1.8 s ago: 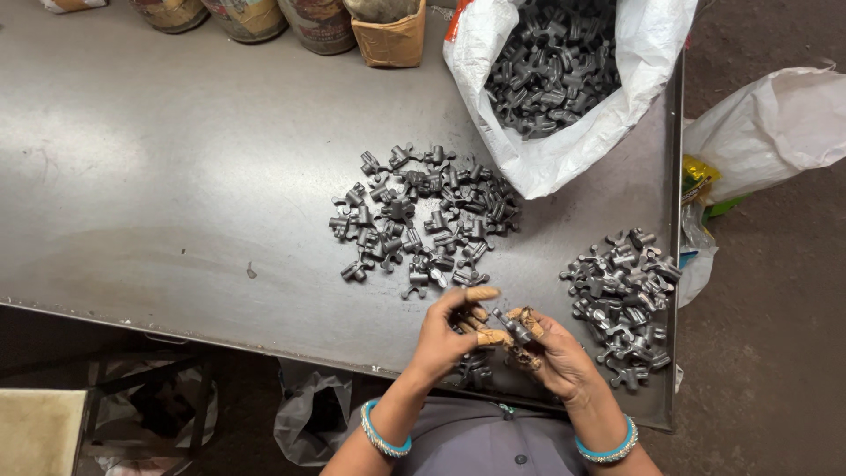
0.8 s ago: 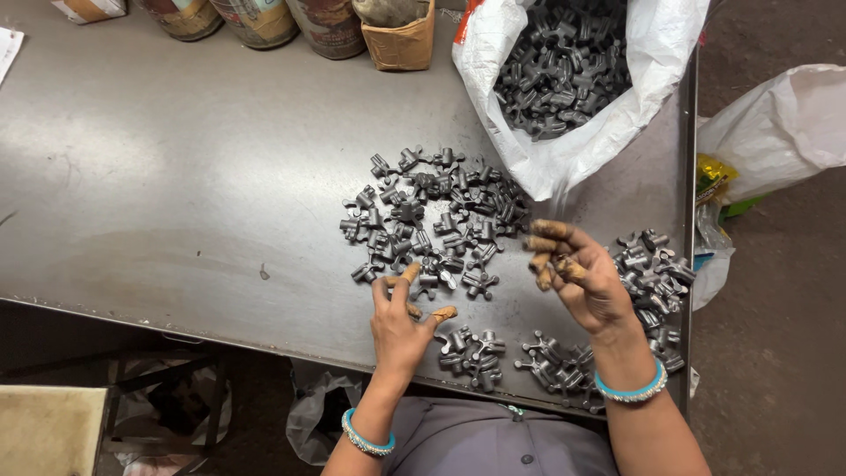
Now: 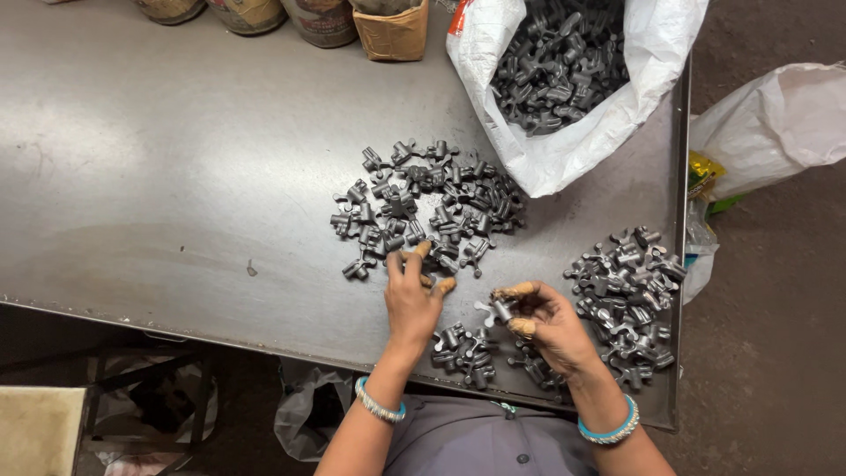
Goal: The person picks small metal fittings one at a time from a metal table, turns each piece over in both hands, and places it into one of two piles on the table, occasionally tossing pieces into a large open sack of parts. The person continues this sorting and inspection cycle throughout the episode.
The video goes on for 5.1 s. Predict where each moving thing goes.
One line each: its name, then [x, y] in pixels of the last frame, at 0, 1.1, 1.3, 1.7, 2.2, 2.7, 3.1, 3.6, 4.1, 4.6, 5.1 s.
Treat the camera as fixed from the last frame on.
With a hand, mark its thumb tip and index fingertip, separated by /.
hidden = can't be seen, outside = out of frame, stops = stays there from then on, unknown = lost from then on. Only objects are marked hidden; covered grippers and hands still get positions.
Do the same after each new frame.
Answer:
small forked metal fitting: [498, 309] [500, 317] [526, 255] hidden hidden hidden hidden hidden hidden hidden hidden
small forked metal fitting: hidden [449, 259] [449, 259] [450, 260] [501, 298] [488, 314] [492, 309] [500, 314] [497, 308] hidden hidden
small forked metal fitting: [475, 251] [475, 251] [475, 251] [475, 251] [475, 251] [475, 251] [475, 251] [475, 251] [475, 251] [475, 251] [506, 287]
left hand: [448, 282]/[431, 244] [458, 323]/[457, 309] [433, 312]/[428, 289] [425, 297]/[408, 265] [453, 300]/[435, 271] [476, 319]/[477, 301] [481, 319]/[467, 293] [483, 317]/[481, 302] [478, 327]/[473, 314] [448, 296]/[429, 247] [451, 291]/[439, 247]
right hand: [495, 312]/[495, 274] [495, 282]/[486, 315] [517, 248]/[501, 255] [443, 258]/[434, 233] [506, 292]/[499, 273] [481, 322]/[475, 292] [490, 307]/[488, 285] [507, 301]/[496, 285] [497, 294]/[494, 284] [467, 253]/[462, 225] [498, 295]/[497, 261]

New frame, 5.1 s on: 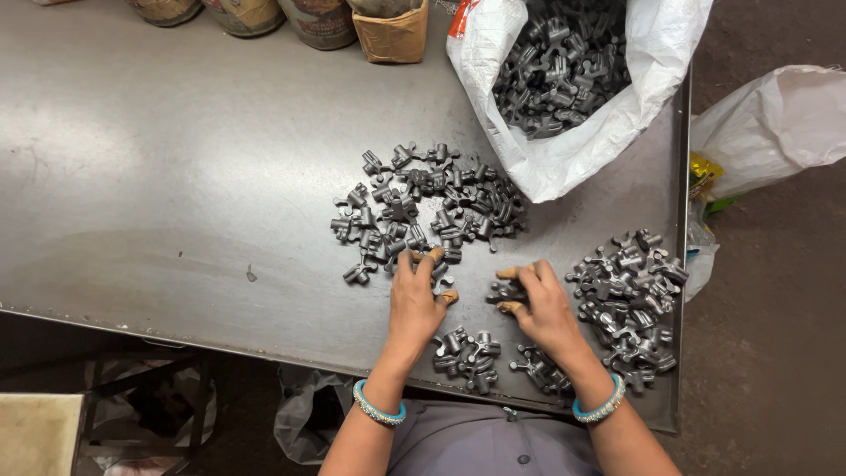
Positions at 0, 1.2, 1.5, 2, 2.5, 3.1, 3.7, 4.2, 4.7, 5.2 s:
small forked metal fitting: [508, 291] [502, 318] [490, 318] hidden hidden hidden hidden hidden hidden hidden
small forked metal fitting: hidden hidden hidden hidden [492, 302] [504, 304] [496, 309] [503, 300] [537, 311] [518, 324]
left hand: [452, 294]/[439, 250] [491, 321]/[493, 301] [463, 318]/[466, 303] [439, 295]/[423, 266] [478, 312]/[481, 290] [478, 318]/[469, 285] [383, 298]/[347, 239] [377, 289]/[357, 239] [379, 291]/[350, 242] [384, 287]/[355, 235]
right hand: [500, 298]/[498, 265] [510, 309]/[491, 286] [481, 317]/[477, 310] [470, 267]/[428, 240] [494, 303]/[496, 271] [492, 306]/[512, 255] [503, 307]/[482, 276] [491, 301]/[504, 260] [509, 306]/[538, 262] [498, 344]/[487, 313]

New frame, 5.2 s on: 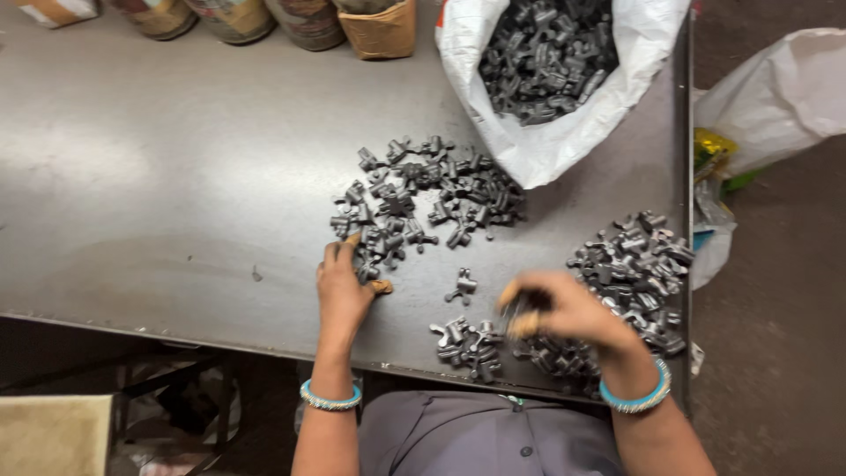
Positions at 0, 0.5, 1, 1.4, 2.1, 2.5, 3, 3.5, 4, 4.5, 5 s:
small forked metal fitting: [463, 286] [472, 289] [503, 305] [506, 314] [500, 320] [499, 316] [439, 322] [424, 338] hidden hidden hidden
small forked metal fitting: hidden hidden hidden hidden hidden hidden hidden [490, 271] [495, 286] [512, 316] [501, 315]
small forked metal fitting: [368, 271] [390, 275] hidden hidden hidden hidden hidden hidden hidden hidden hidden
left hand: [388, 282]/[356, 231] [416, 281]/[378, 239] [450, 284]/[407, 238] [489, 325]/[486, 297] [475, 329]/[478, 311] [480, 334]/[475, 321] [435, 329]/[425, 323] [403, 344]/[404, 333] [444, 318]/[427, 301] [494, 321]/[492, 303] [498, 331]/[496, 300]
right hand: [501, 333]/[488, 302] [466, 293]/[456, 260] [502, 305]/[496, 284] [522, 319]/[511, 282] [520, 319]/[506, 287] [501, 292]/[488, 293] [464, 264]/[461, 236] [510, 284]/[483, 250] [487, 287]/[494, 261] [512, 318]/[521, 292] [500, 310]/[499, 283]

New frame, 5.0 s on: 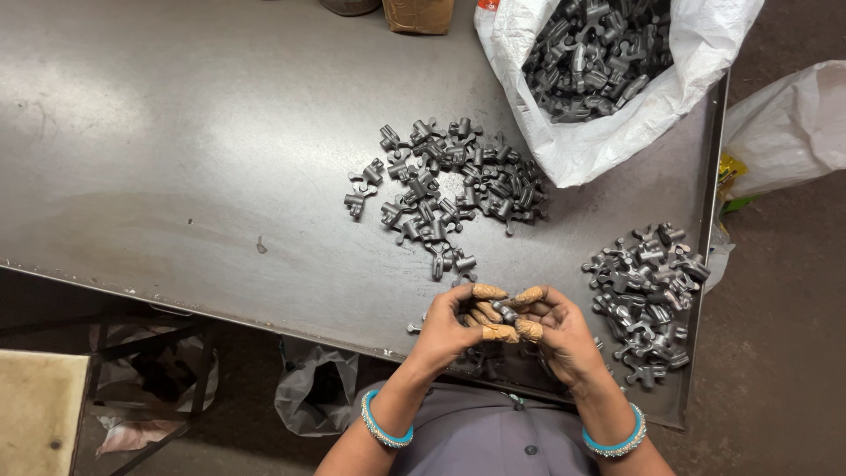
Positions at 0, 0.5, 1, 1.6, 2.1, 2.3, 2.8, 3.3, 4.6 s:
small forked metal fitting: [508, 313] [507, 313] [519, 313] [578, 337] hidden hidden hidden hidden hidden
small forked metal fitting: [463, 266] [463, 266] [463, 266] [463, 266] [463, 266] [467, 266] [512, 282] [510, 292] [513, 298]
left hand: [502, 330]/[503, 298] [452, 284]/[462, 276] [371, 232]/[324, 183] [379, 227]/[347, 163] [385, 224]/[361, 161] [393, 232]/[367, 170] [415, 257]/[395, 210] [495, 302]/[493, 283] [496, 312]/[493, 303]
right hand: [510, 309]/[510, 282] [506, 308]/[506, 293] [510, 309]/[537, 295] [579, 336]/[591, 322] [521, 333]/[538, 312] [440, 270]/[454, 232] [511, 272]/[518, 238] [520, 278]/[512, 255] [520, 278]/[502, 283]

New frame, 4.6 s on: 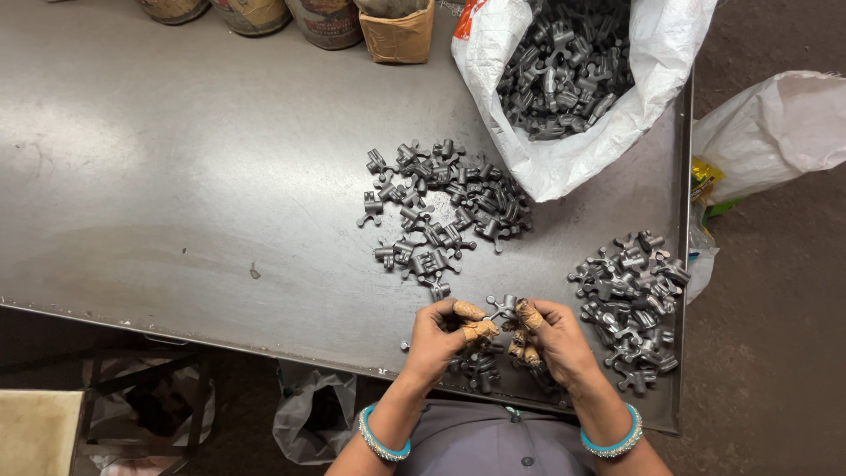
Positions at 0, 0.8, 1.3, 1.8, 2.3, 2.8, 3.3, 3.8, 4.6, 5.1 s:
small forked metal fitting: hidden hidden [490, 239] [523, 290] [508, 307] [523, 323] [510, 311] [514, 315] hidden hidden
small forked metal fitting: hidden hidden hidden [472, 274] [472, 274] [472, 274] [472, 274] [472, 274] [467, 276] [472, 298]
left hand: [489, 324]/[485, 315] [454, 308]/[431, 270] [427, 298]/[383, 246] [467, 282]/[445, 232] [493, 316]/[494, 294] [518, 333]/[525, 316] [487, 317]/[486, 301] [495, 312]/[493, 312] [429, 296]/[429, 282] [458, 307]/[450, 263]
right hand: [508, 289]/[492, 296] [521, 261]/[506, 261] [482, 229]/[474, 215] [529, 268]/[528, 240] [516, 293]/[504, 277] [506, 306]/[485, 289] [521, 304]/[519, 279] [519, 292]/[500, 292] [474, 286]/[470, 265] [465, 302]/[469, 275]

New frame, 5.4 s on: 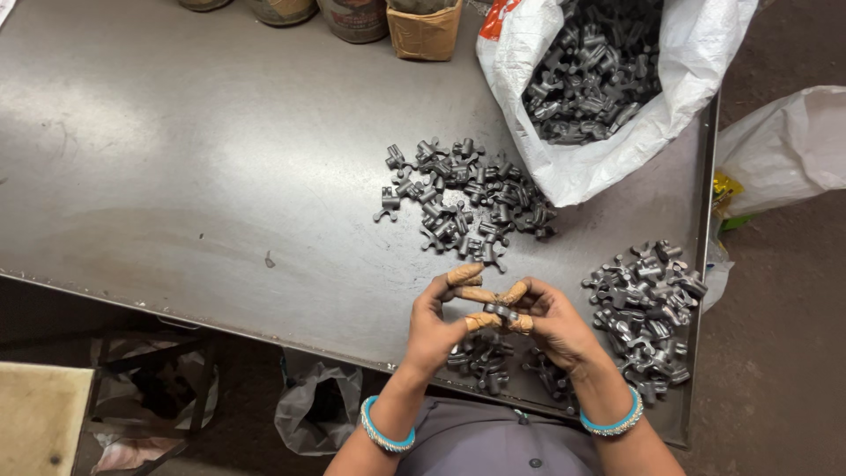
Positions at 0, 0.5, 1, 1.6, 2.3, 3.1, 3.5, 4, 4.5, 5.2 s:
small forked metal fitting: [500, 312] [516, 318] [511, 317] hidden hidden hidden hidden hidden hidden hidden
small forked metal fitting: [481, 251] [481, 251] [481, 251] [482, 255] [507, 310] [509, 311] [506, 320] [505, 329] [438, 346] hidden
small forked metal fitting: hidden hidden hidden hidden [493, 245] [493, 245] [493, 245] [493, 245] [493, 248] [526, 300]
left hand: [489, 318]/[477, 267] [496, 329]/[501, 295] [496, 325]/[485, 309] [459, 294]/[452, 278] [480, 320]/[487, 299] [485, 320]/[487, 302] [489, 323]/[489, 306] [489, 331]/[492, 314] [432, 349]/[440, 338] [449, 277]/[489, 286]
right hand: [494, 312]/[496, 289] [515, 315]/[504, 292] [514, 297]/[505, 295] [488, 263]/[473, 225] [513, 299]/[512, 278] [514, 308]/[514, 288] [512, 323]/[515, 300] [509, 334]/[507, 310] [502, 252]/[476, 223] [537, 293]/[531, 271]

